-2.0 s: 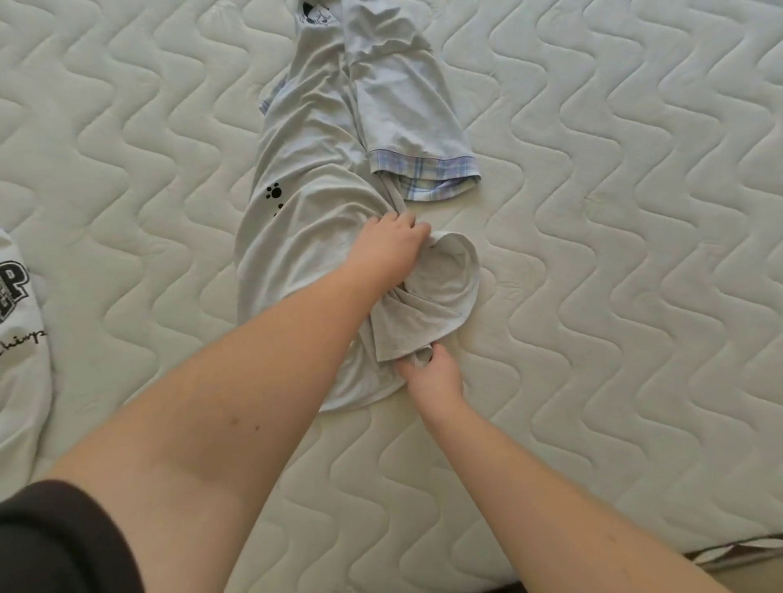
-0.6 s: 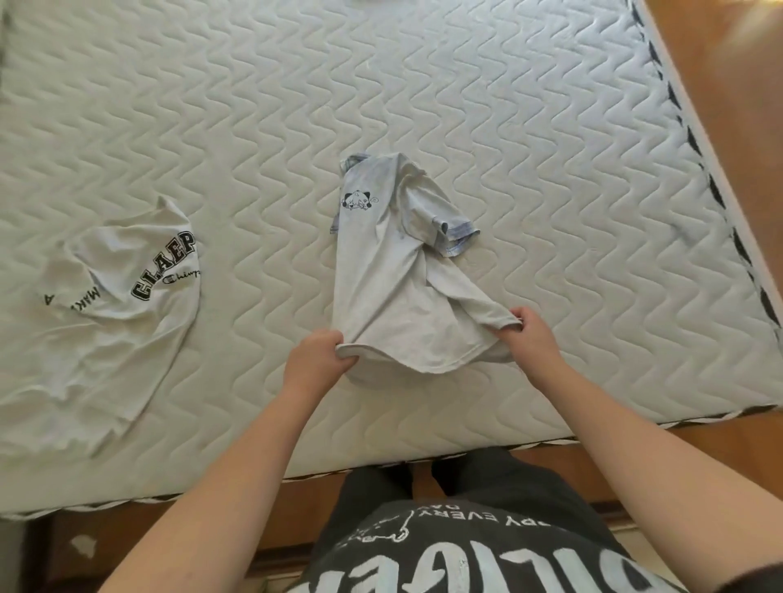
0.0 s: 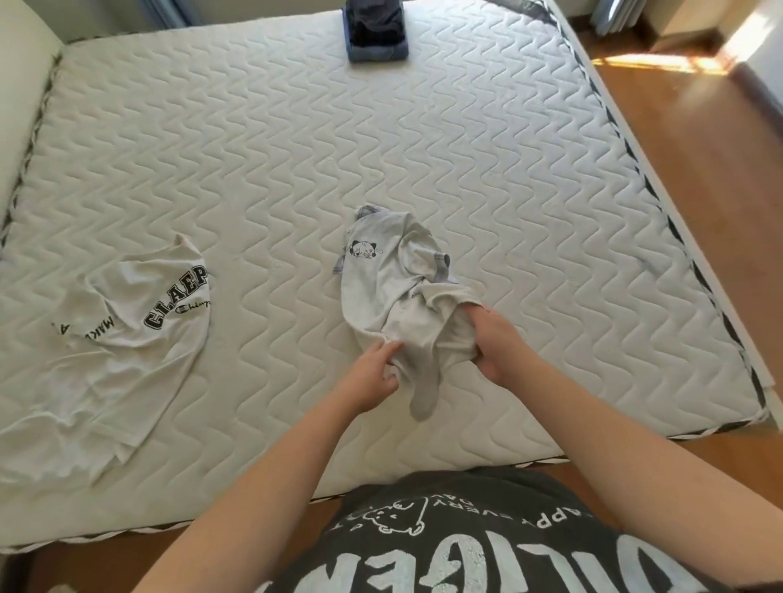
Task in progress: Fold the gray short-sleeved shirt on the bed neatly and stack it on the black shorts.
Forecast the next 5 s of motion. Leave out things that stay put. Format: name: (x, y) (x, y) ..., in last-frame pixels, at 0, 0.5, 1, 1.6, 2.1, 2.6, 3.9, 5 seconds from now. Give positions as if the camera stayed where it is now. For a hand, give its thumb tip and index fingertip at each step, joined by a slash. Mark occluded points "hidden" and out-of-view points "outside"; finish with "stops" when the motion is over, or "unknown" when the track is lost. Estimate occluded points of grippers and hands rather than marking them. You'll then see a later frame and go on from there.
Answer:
gray short-sleeved shirt: (401, 287) (402, 276) (399, 272) (426, 289) (415, 306) (419, 316) (404, 42) (412, 286)
left hand: (396, 378)/(400, 343) (434, 354)/(412, 323) (417, 305)/(409, 312) (417, 278)/(420, 293) (408, 297)/(383, 313) (319, 289)/(331, 288) outside (287, 383)/(290, 383)
right hand: (454, 298)/(443, 295) (438, 290)/(427, 273) (434, 251)/(424, 242) (418, 332)/(414, 331) (446, 311)/(431, 303) (532, 323)/(515, 316) outside (563, 365)/(558, 364)

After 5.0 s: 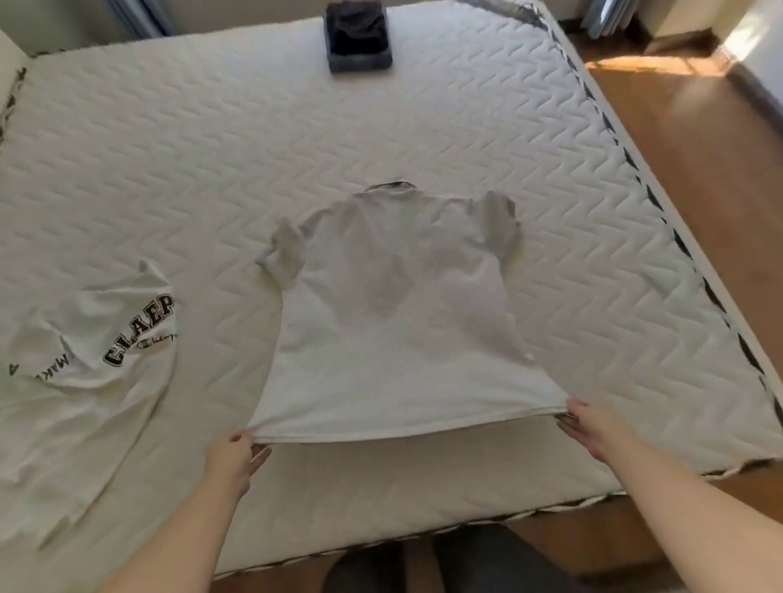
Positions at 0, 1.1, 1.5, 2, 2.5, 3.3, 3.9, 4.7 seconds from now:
gray short-sleeved shirt: (398, 312) (411, 354) (415, 372) (415, 372) (427, 349) (431, 348) (435, 346) (424, 359)
left hand: (254, 434)/(258, 432) (294, 528)/(282, 528) (370, 411)/(367, 405) (459, 301)/(458, 281) (481, 280)/(477, 258) stops
right hand: (567, 405)/(561, 402) (578, 494)/(580, 495) (533, 400)/(539, 398) (524, 299)/(538, 300) (526, 272)/(529, 275) (522, 263)/(522, 249) (541, 253)/(536, 256) (529, 288)/(535, 290)

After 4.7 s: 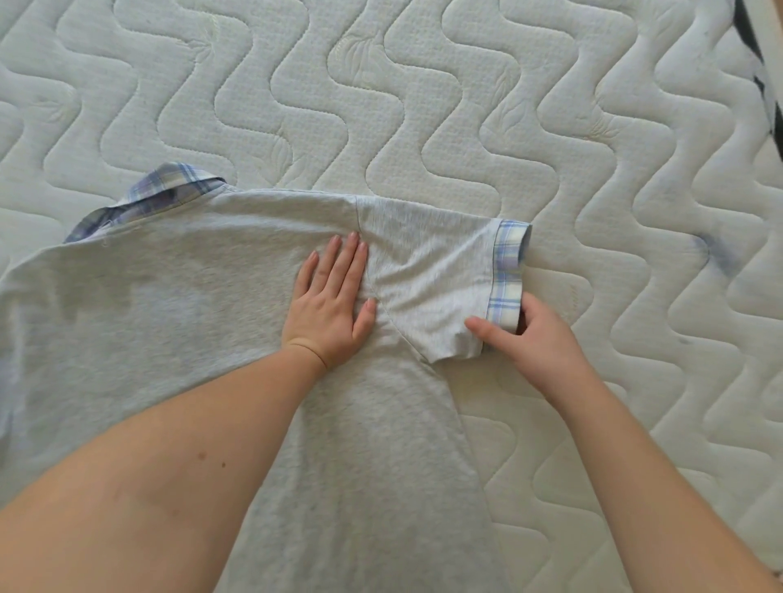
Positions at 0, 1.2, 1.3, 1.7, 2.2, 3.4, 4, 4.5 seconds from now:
gray short-sleeved shirt: (306, 416) (304, 417) (304, 417) (304, 417) (304, 417) (282, 405) (294, 406) (295, 381)
left hand: (370, 296)/(359, 244) (373, 299)/(364, 245) (373, 297)/(366, 243) (375, 244)/(372, 191) (224, 297)/(226, 245) outside (42, 307)/(41, 287) (93, 325)/(52, 280)
right hand: (464, 322)/(479, 308) (409, 342)/(430, 299) (409, 343)/(429, 298) (411, 345)/(430, 297) (409, 350)/(430, 299) (38, 335)/(10, 303) (103, 265)/(114, 248) (79, 225)/(99, 204)

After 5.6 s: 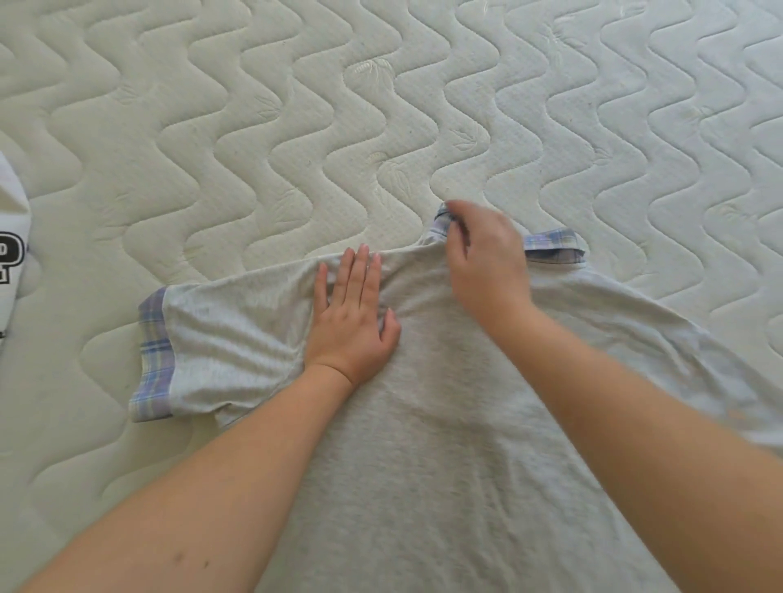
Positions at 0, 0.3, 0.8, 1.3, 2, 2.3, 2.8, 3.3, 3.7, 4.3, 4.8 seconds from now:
gray short-sleeved shirt: (477, 446) (469, 460) (451, 462) (454, 465) (437, 461) (439, 460) (452, 472) (472, 517) (469, 516) (461, 526) (463, 545)
left hand: (387, 311)/(372, 256) (371, 287)/(362, 260) (311, 274)/(305, 251) (322, 273)/(315, 274) (324, 231)/(303, 258) (299, 294)/(255, 293) (181, 312)/(177, 314) (209, 550)/(178, 543) outside outside outside
right hand: (456, 226)/(451, 204) (409, 321)/(411, 268) (396, 330)/(418, 268) (386, 331)/(393, 278) (330, 314)/(360, 260) (338, 293)/(361, 246) (325, 305)/(360, 244) (313, 530)/(324, 462) outside outside outside

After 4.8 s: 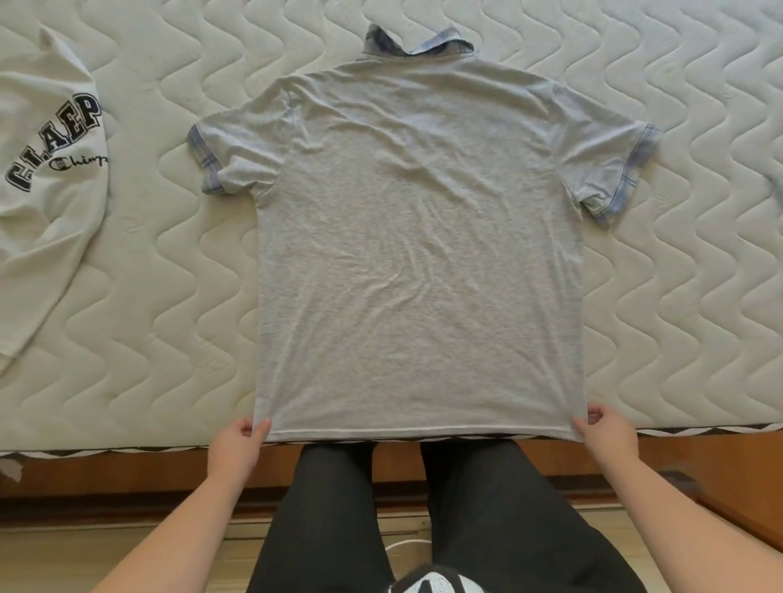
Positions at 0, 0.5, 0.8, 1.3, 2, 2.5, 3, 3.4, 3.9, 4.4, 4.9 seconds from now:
gray short-sleeved shirt: (422, 245) (423, 236) (424, 229) (428, 215) (442, 222) (453, 227) (466, 218) (453, 225) (453, 227) (455, 227) (451, 234)
left hand: (267, 417)/(259, 431) (247, 257)/(240, 259) (217, 156)/(240, 167) (310, 127)/(317, 83) (338, 94)/(353, 67) (342, 92)/(341, 72) (350, 87)/(344, 64) (319, 243)/(315, 263) (331, 352)/(318, 352) (333, 353)/(328, 356) (335, 385)/(340, 391)
right hand: (571, 417)/(584, 416) (435, 266)/(438, 251) (359, 201)/(364, 188) (362, 149)/(348, 154) (393, 127)/(384, 124) (432, 120)/(427, 110) (407, 185)/(413, 197) (353, 251)/(357, 255) (343, 283)/(346, 283) (372, 346)/(379, 343) (372, 393)/(375, 386)

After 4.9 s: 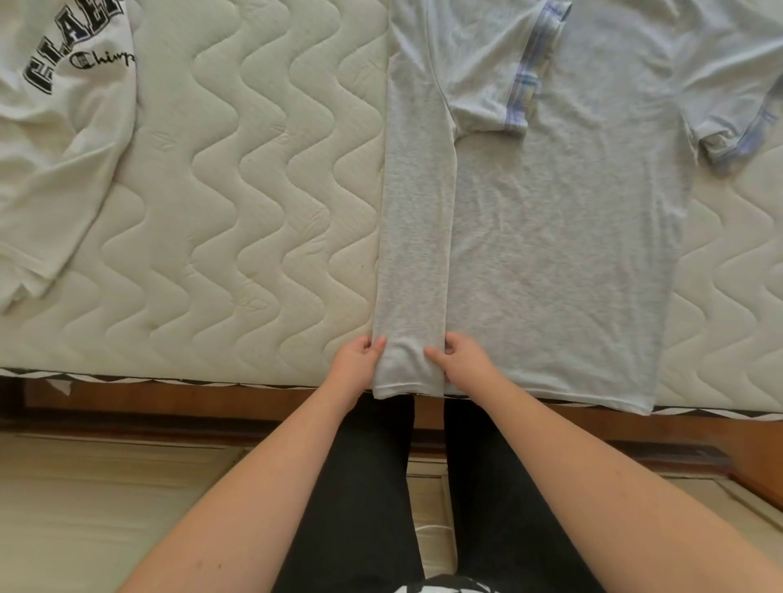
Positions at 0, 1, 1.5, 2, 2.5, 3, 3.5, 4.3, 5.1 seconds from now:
gray short-sleeved shirt: (532, 171) (539, 170) (554, 160) (557, 140) (543, 144) (552, 121) (551, 148) (558, 151) (557, 144)
left hand: (383, 334)/(386, 341) (397, 186)/(383, 183) (396, 42)/(387, 19) outside outside outside/(437, 9) (438, 56)/(431, 62) (435, 56)/(435, 40) outside
right hand: (423, 346)/(424, 339) (458, 186)/(477, 182) (507, 102)/(531, 120) (509, 112)/(511, 113) (527, 42)/(542, 47) (480, 108)/(475, 89) (490, 122)/(499, 106) (502, 147)/(486, 106) (489, 109)/(502, 104)

